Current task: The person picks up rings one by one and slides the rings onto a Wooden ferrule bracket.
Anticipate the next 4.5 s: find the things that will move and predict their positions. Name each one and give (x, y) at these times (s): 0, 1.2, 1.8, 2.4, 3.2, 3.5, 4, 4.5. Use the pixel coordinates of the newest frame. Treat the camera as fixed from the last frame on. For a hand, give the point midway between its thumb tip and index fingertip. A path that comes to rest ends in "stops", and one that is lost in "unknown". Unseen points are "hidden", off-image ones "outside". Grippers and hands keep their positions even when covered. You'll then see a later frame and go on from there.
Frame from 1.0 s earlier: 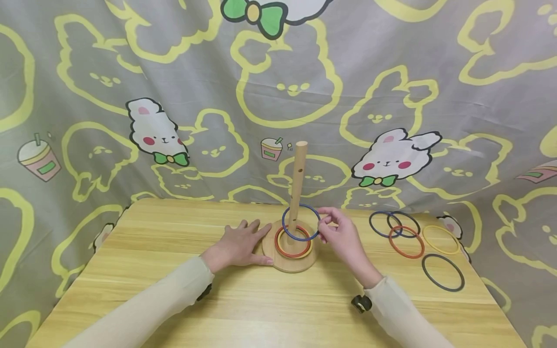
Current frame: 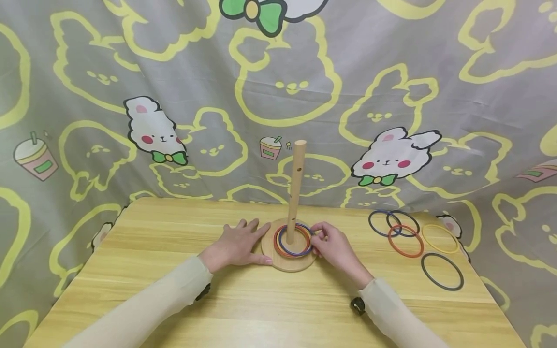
red plastic ring: (406, 242) (406, 242) (402, 239) (386, 239) (348, 234) (338, 217) (313, 184) (296, 161)
right hand: (313, 237) (391, 240) (398, 250) (395, 239) (366, 223) (354, 207) (332, 174) (318, 154)

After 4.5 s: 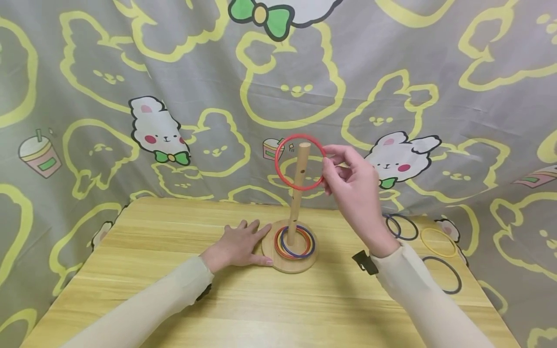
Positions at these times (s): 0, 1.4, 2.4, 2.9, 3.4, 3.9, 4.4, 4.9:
red plastic ring: (301, 162) (291, 233) (293, 240) stops
blue plastic ring: (384, 226) (384, 226) (384, 226) (384, 226) (384, 227) (375, 227) (366, 232) (341, 243)
right hand: (322, 156) (307, 229) (313, 234) (356, 226) (379, 233) (373, 235) (364, 231) (356, 230)

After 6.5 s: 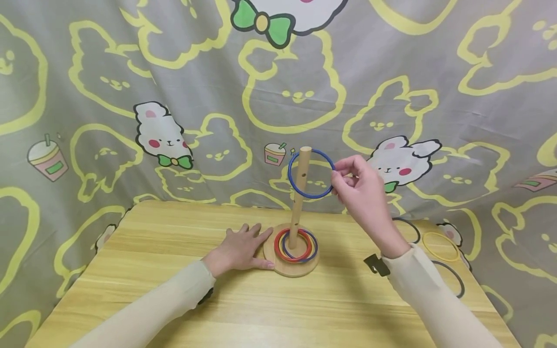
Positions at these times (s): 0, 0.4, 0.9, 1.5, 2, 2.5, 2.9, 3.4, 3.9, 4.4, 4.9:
blue plastic ring: (312, 174) (306, 200) (301, 227) (303, 243) stops
blue plastic ring: (444, 279) (444, 279) (444, 279) (444, 279) (444, 279) (444, 279) (444, 279) (435, 275) (401, 269) (356, 276) (327, 236)
right hand: (334, 173) (326, 199) (320, 224) (320, 239) (327, 241) (369, 251) (409, 266) (428, 285) (400, 274) (370, 263) (346, 223)

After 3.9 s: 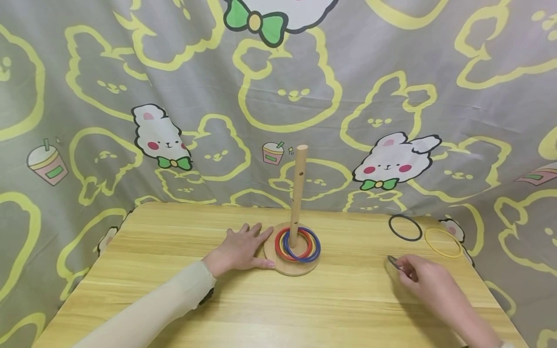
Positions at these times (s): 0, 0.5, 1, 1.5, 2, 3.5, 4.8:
blue plastic ring: (401, 267) (355, 275) (323, 235) (302, 180) (294, 164) (288, 234) (296, 243)
right hand: (401, 272) (369, 261) (343, 221) (327, 173) (319, 157) (306, 230) (317, 234)

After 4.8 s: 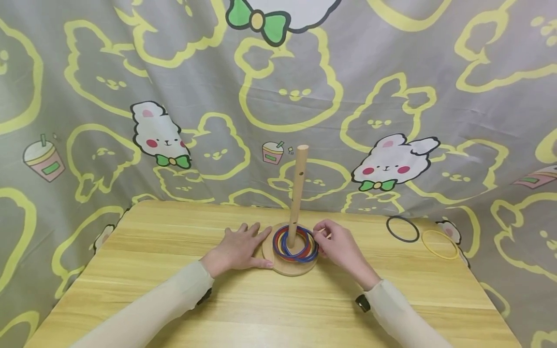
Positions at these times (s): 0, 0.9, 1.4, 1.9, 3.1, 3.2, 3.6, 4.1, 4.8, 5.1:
blue plastic ring: (402, 229) (402, 229) (402, 229) (404, 232) (338, 225) (334, 216) (320, 170) (309, 169) (303, 216) (304, 233)
right hand: (316, 234) (386, 222) (406, 231) (404, 244) (353, 211) (350, 203) (340, 163) (327, 162) (319, 210) (320, 227)

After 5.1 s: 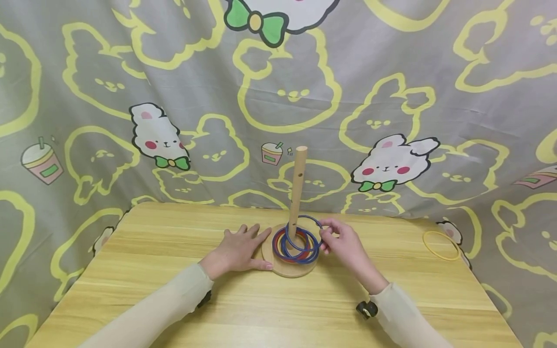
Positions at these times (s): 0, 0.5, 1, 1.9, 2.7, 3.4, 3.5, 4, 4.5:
yellow plastic ring: (441, 245) (441, 245) (441, 245) hidden (390, 261) (327, 254) (322, 242) (297, 178) (294, 175)
right hand: (319, 228) (321, 240) (367, 239) unknown

